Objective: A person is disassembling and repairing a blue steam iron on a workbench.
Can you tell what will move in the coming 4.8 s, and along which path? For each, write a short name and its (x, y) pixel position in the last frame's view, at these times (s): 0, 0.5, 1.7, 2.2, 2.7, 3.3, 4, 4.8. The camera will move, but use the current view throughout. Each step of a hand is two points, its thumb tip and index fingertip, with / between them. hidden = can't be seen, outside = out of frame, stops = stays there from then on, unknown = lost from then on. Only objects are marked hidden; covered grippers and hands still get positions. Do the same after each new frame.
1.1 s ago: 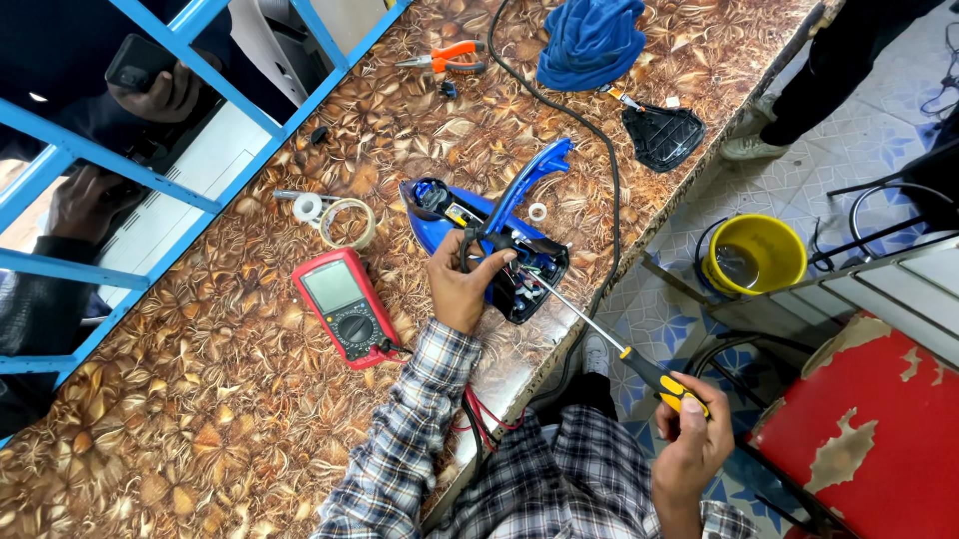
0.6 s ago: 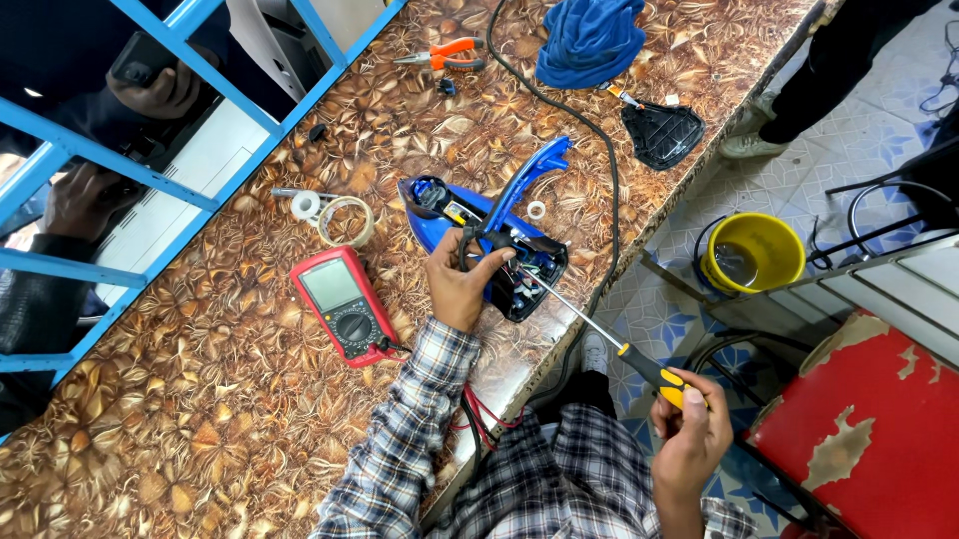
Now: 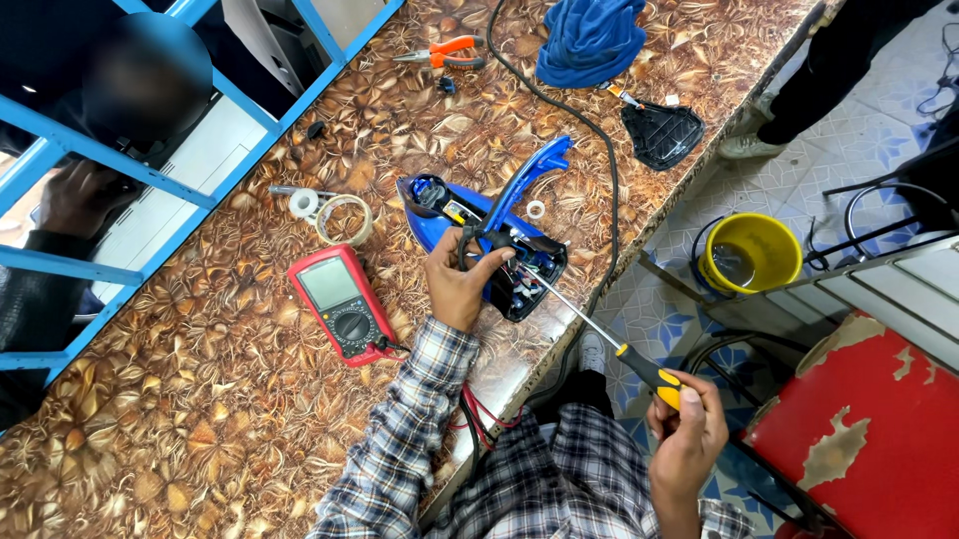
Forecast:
yellow and black screwdriver: (619, 347) (603, 347) (623, 329) (626, 270) (630, 264) (632, 263) (626, 285) (616, 288)
blue steam iron: (479, 238) (479, 238) (472, 231) (463, 210) (472, 201) (480, 198) stops
left hand: (510, 248)/(482, 252) (509, 248)/(483, 252) (509, 246)/(488, 242) (498, 212)/(474, 222) (499, 211)/(481, 211) stops
right hand: (688, 389)/(666, 379) (664, 384)/(646, 380) (700, 360)/(679, 356) (691, 310)/(693, 286) (717, 272)/(690, 273) (706, 283)/(695, 277) (681, 322)/(681, 325) (675, 318)/(677, 308)

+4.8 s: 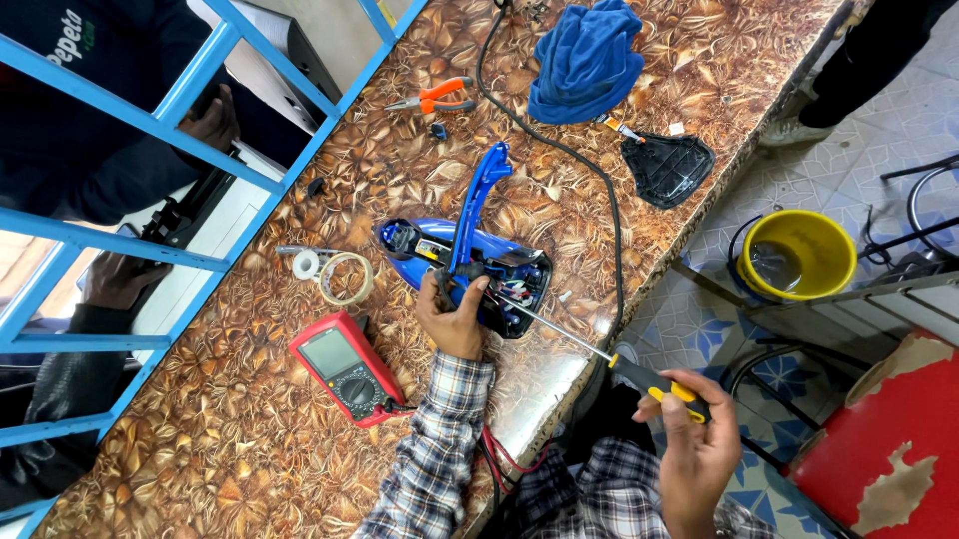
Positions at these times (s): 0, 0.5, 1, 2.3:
blue steam iron: (463, 266) (463, 266) (459, 266) (441, 271)
left hand: (482, 275)/(467, 274) (484, 274)/(470, 271) (483, 273)/(465, 278) (467, 301)/(431, 267)
right hand: (671, 395)/(675, 379) (672, 398)/(683, 376) (687, 386)/(672, 382) (689, 373)/(673, 362)

